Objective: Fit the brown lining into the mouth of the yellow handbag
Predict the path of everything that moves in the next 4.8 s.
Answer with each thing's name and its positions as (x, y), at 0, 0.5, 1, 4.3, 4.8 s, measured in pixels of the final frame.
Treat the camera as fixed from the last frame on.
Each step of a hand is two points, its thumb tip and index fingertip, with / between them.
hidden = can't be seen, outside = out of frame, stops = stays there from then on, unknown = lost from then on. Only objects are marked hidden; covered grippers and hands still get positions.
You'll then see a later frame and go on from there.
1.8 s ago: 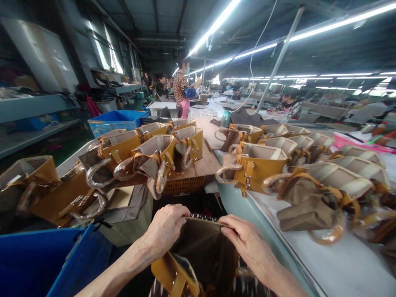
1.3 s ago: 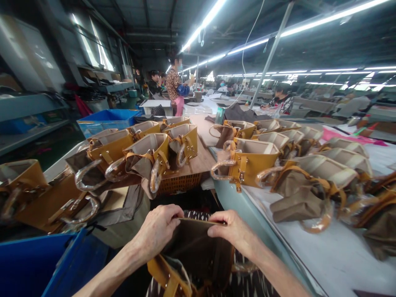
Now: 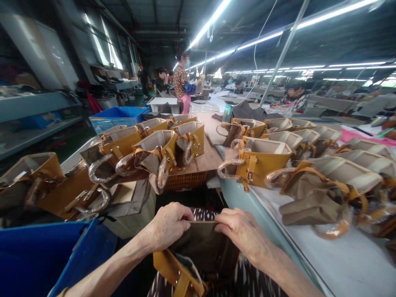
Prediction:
yellow handbag with brown lining: (195, 259) (192, 263) (185, 258) (195, 225) (184, 249)
left hand: (184, 226)/(191, 230) (184, 225)/(187, 224) (163, 235)/(169, 225) (183, 233)/(192, 218) (172, 241)/(180, 229)
right hand: (217, 225)/(219, 236) (193, 222)/(191, 234) (193, 220)/(190, 226) unknown

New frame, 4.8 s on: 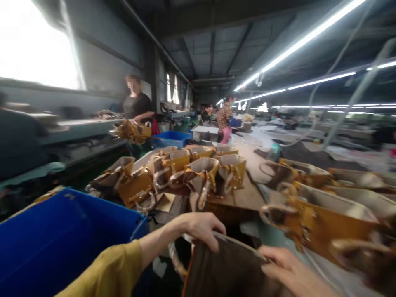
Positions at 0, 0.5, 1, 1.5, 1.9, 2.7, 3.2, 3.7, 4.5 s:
yellow handbag with brown lining: (228, 274) outside outside outside outside (220, 292) (221, 294) (223, 289) (226, 294)
left hand: (218, 258)/(224, 252) (214, 265)/(223, 259) (233, 269)/(239, 273) (231, 271)/(237, 273) (235, 273)/(235, 273) (206, 264)/(211, 257) (205, 258)/(209, 253) (199, 245)/(205, 248) (203, 264)/(208, 262)
right hand: (269, 279)/(267, 288) (256, 290)/(254, 292) (248, 280)/(250, 286) (245, 276)/(255, 288) (242, 269)/(242, 279) (239, 265)/(244, 283) (239, 266)/(244, 284) (239, 267)/(250, 285) (240, 266)/(246, 282)

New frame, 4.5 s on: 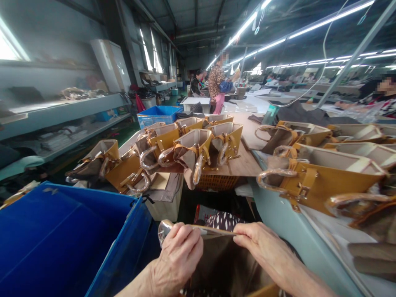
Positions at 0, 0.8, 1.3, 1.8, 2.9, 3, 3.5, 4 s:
yellow handbag with brown lining: (224, 269) hidden hidden (196, 273) (212, 274) (210, 274) (205, 274) (201, 281)

